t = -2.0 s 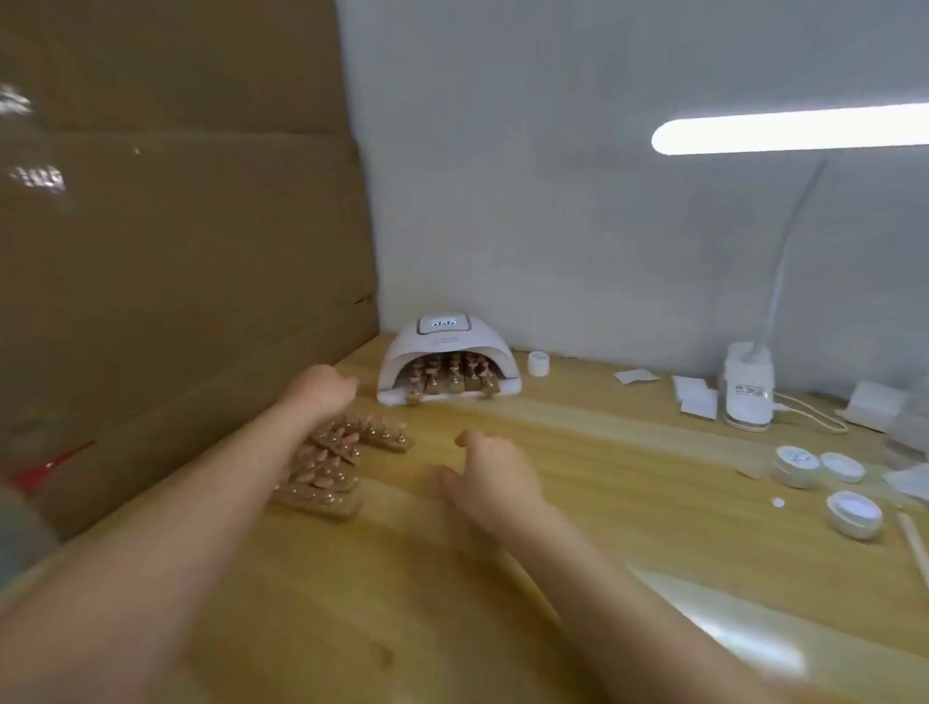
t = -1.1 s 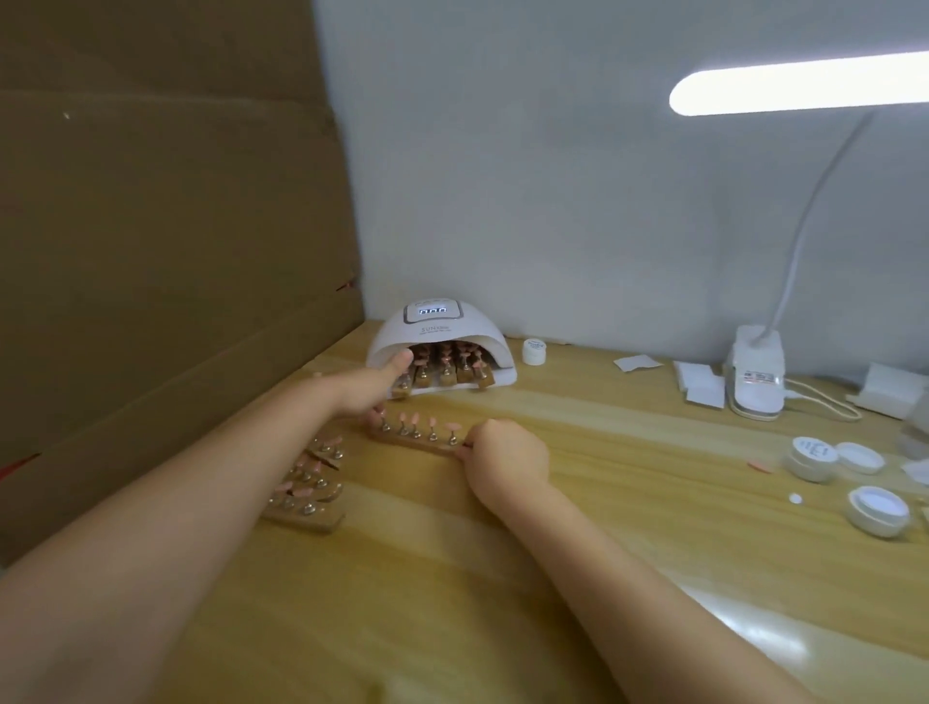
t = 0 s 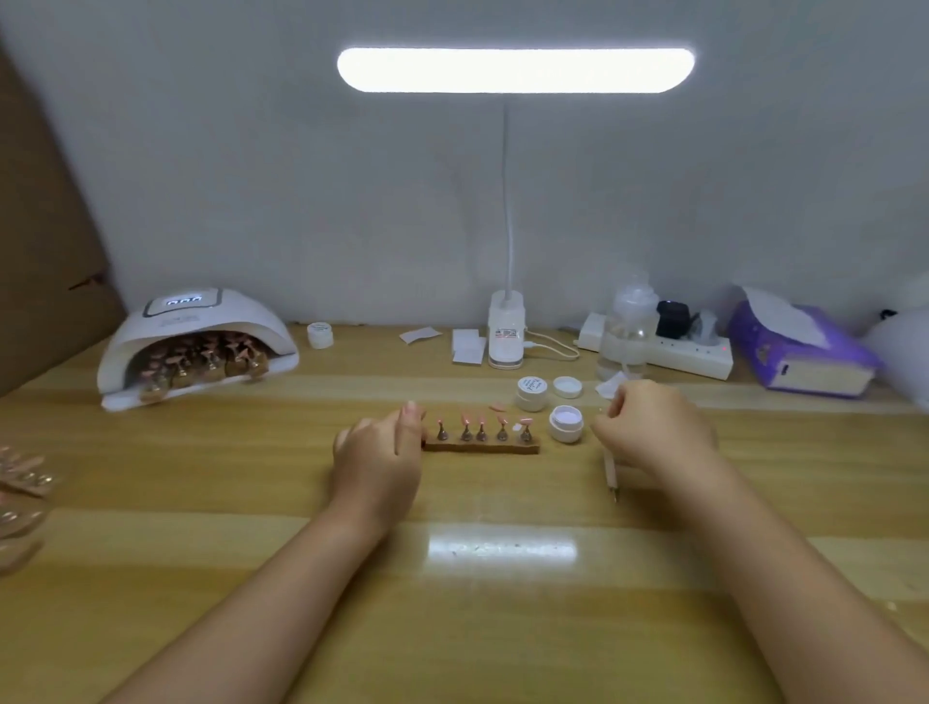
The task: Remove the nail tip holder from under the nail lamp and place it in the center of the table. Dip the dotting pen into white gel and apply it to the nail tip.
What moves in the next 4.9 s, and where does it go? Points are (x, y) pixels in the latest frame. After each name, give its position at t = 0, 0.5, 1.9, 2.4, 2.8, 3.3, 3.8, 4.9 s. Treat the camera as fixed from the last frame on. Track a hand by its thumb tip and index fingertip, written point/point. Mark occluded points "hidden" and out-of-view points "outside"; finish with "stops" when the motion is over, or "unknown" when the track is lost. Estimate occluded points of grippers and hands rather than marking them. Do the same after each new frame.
white dotting pen: (610, 464) (613, 462) (455, 386) (432, 387) (428, 365) (432, 355) (443, 356) (407, 333)
open jar of white gel: (566, 424) (566, 424) (566, 424) (568, 422) (555, 396) (496, 413) (493, 416) (492, 407)
left hand: (405, 405)/(433, 413) (424, 406)/(435, 412) (460, 375)/(468, 372) (427, 355)/(443, 384) (425, 346)/(443, 353) (442, 338)/(458, 355) (456, 345)/(460, 353) (402, 300)/(425, 330)
right hand: (607, 413)/(621, 422) (606, 438)/(617, 467) (575, 419)/(579, 396) (552, 433)/(568, 422) (540, 409)/(563, 389) (483, 435)/(505, 415) (484, 440)/(501, 416) (474, 428)/(500, 410)

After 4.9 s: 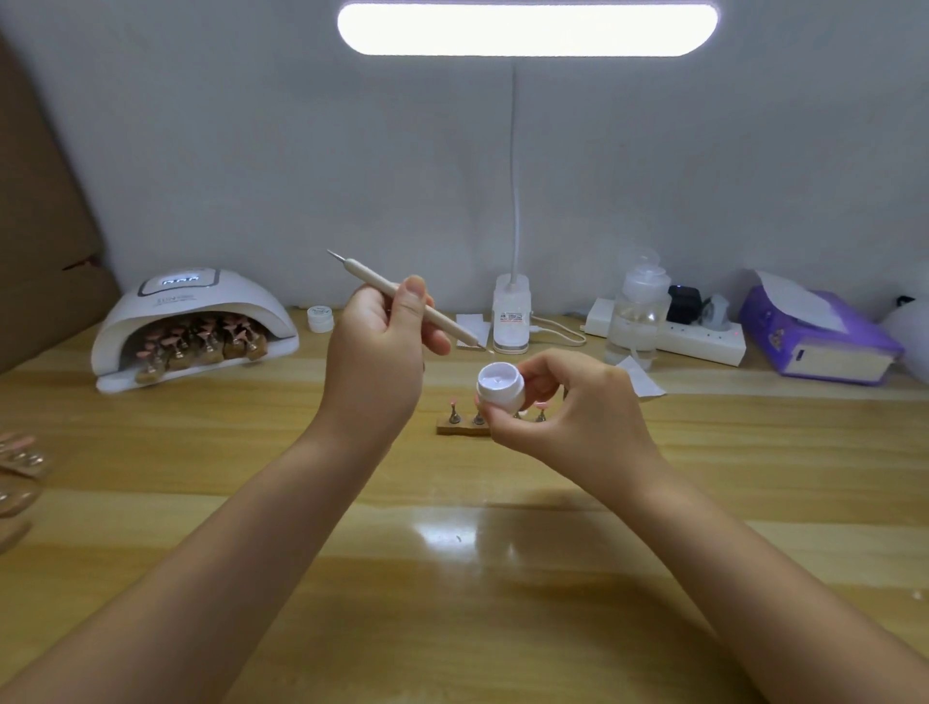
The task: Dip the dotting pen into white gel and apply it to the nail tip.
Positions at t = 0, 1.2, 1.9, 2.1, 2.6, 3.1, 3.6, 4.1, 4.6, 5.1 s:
white dotting pen: (411, 302) (423, 320) (438, 326) (450, 335) (431, 359) (421, 372) (437, 384) (448, 389) (455, 405) (464, 418)
open jar of white gel: (499, 386) (508, 371) (561, 372) (551, 377) (593, 401) (602, 406) (601, 399) (601, 399) hidden hidden
left hand: (406, 271)/(430, 304) (418, 295)/(443, 319) (440, 317)/(468, 318) (451, 335)/(486, 320) (437, 357)/(461, 342) (422, 368)/(444, 356) (438, 367)/(465, 372) (451, 375)/(473, 379) (487, 393)/(488, 396) (500, 399)/(508, 394)
right hand: (480, 407)/(507, 390) (478, 393)/(518, 377) (536, 386)/(574, 383) (529, 391)/(566, 388) (579, 402)/(604, 393) (582, 399)/(608, 386) (533, 404)/(547, 420) (541, 405)/(533, 408) (543, 411)/(531, 407) (540, 404)/(524, 399)

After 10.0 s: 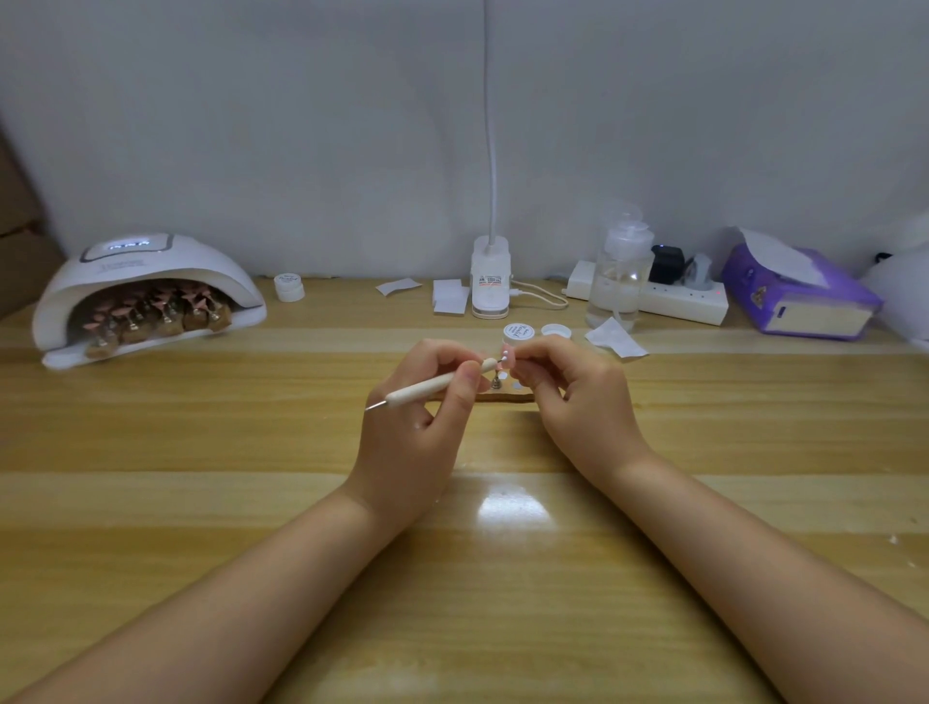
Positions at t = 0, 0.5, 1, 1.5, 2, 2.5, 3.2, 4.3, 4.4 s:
left hand: (474, 358)/(486, 360) (473, 358)/(487, 360) (474, 358)/(488, 359) (471, 360)/(485, 363) (469, 358)/(482, 358) (469, 344)/(481, 336) (471, 356)/(483, 358) (475, 357)/(485, 363) (475, 358)/(486, 365)

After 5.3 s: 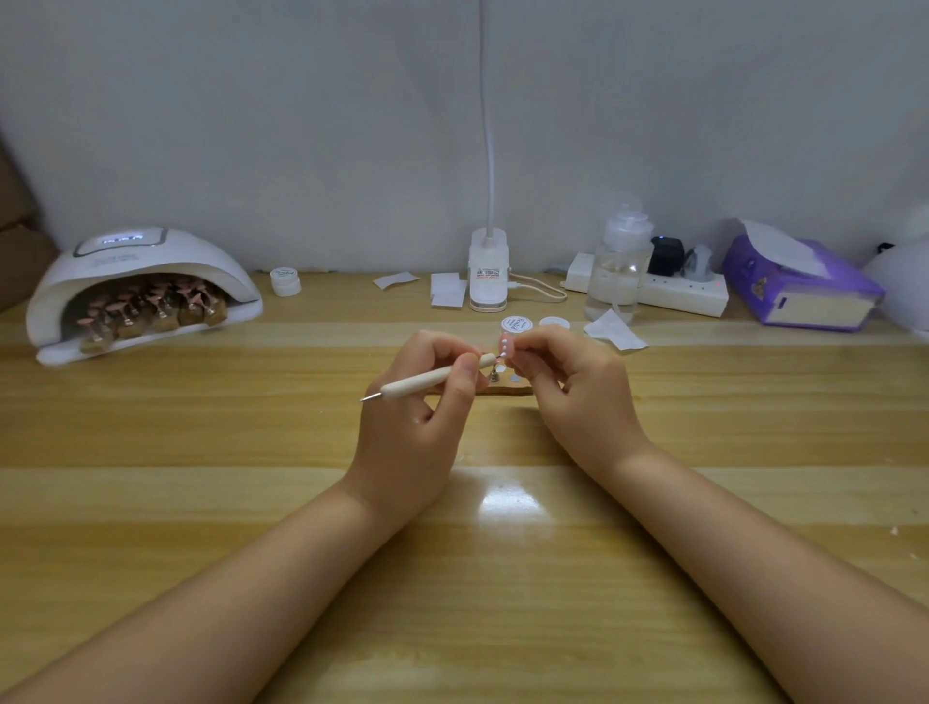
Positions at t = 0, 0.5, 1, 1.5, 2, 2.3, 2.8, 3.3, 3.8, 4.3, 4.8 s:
white dotting pen: (433, 377) (432, 377) (422, 368) (413, 356) (406, 361) (407, 362) (409, 363) (406, 361) (404, 358) (406, 360) (410, 316)
open jar of white gel: hidden hidden hidden hidden (581, 349) (581, 349) (581, 349) (581, 349) (581, 349) (581, 358) (530, 345)
pink nail tip on metal stand: (508, 347) (509, 346) (512, 342) (517, 335) (507, 363) (505, 366) (516, 366) (517, 369) (537, 377) stops
left hand: (470, 349)/(480, 356) (467, 350)/(480, 358) (460, 333)/(473, 334) (451, 321)/(460, 307) (436, 338)/(445, 333) (439, 339)/(447, 335) (443, 340)/(449, 337) (440, 339)/(451, 339) (443, 339)/(451, 349) (447, 341)/(451, 352) (453, 301)/(455, 326)
right hand: (515, 352)/(505, 346) (515, 351)/(505, 346) (515, 348)/(507, 347) (518, 345)/(511, 345) (513, 367)/(508, 365) (513, 368)/(504, 364) (520, 366)/(510, 370) (506, 376)/(524, 383) (563, 358)/(592, 356) (565, 364)/(609, 306) (515, 365)/(548, 281)

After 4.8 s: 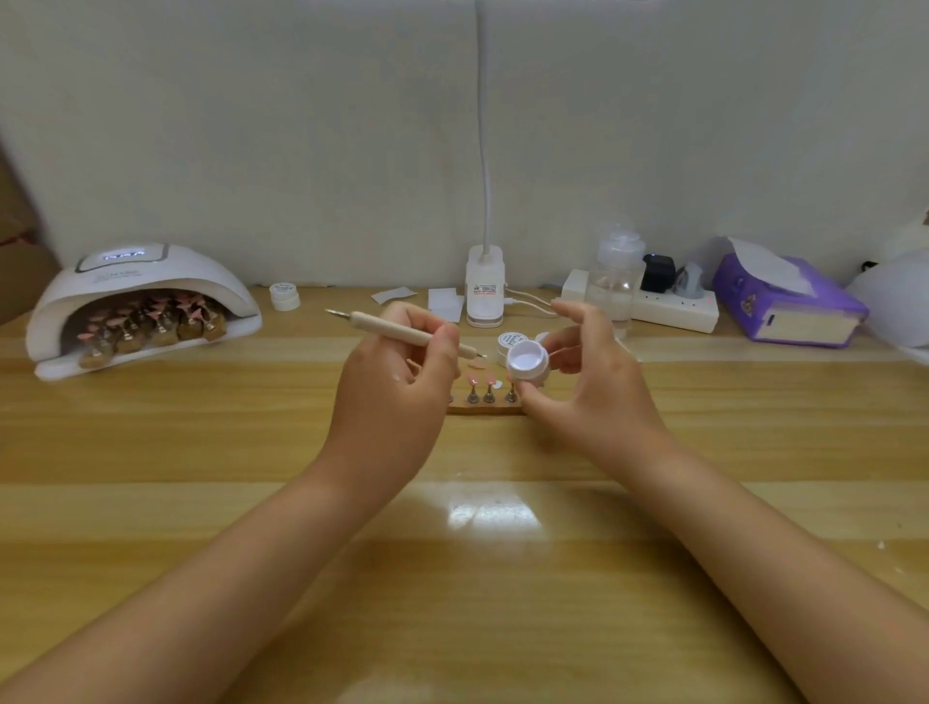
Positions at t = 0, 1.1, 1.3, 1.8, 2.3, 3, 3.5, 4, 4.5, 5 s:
white dotting pen: (411, 335) (418, 329) (415, 327) (378, 296) (377, 318) (367, 302) (379, 326) (385, 350) (401, 354) (414, 361)
open jar of white gel: (527, 363) (473, 389) (473, 389) (471, 388) (474, 383) (493, 362) (579, 345) (593, 375) stops
pink nail tip on metal stand: (533, 394) (533, 394) (533, 394) (533, 394) (533, 394) (533, 394) (533, 394) (533, 394) (541, 382) (550, 377)
left hand: (452, 321)/(454, 345) (451, 329)/(446, 361) (451, 320)/(447, 351) (413, 276)/(428, 303) (422, 316)/(433, 309) (396, 277)/(410, 289) (406, 309)/(417, 328) (401, 328)/(414, 352) (420, 334)/(430, 355) (434, 343)/(442, 362)
right hand: (512, 382)/(543, 300) (461, 419)/(491, 329) (463, 417)/(496, 333) (458, 419)/(500, 348) (463, 411)/(515, 349) (471, 384)/(538, 333) (560, 352)/(615, 320) (582, 378)/(618, 342) (519, 401)/(537, 415) (519, 376)/(531, 392)

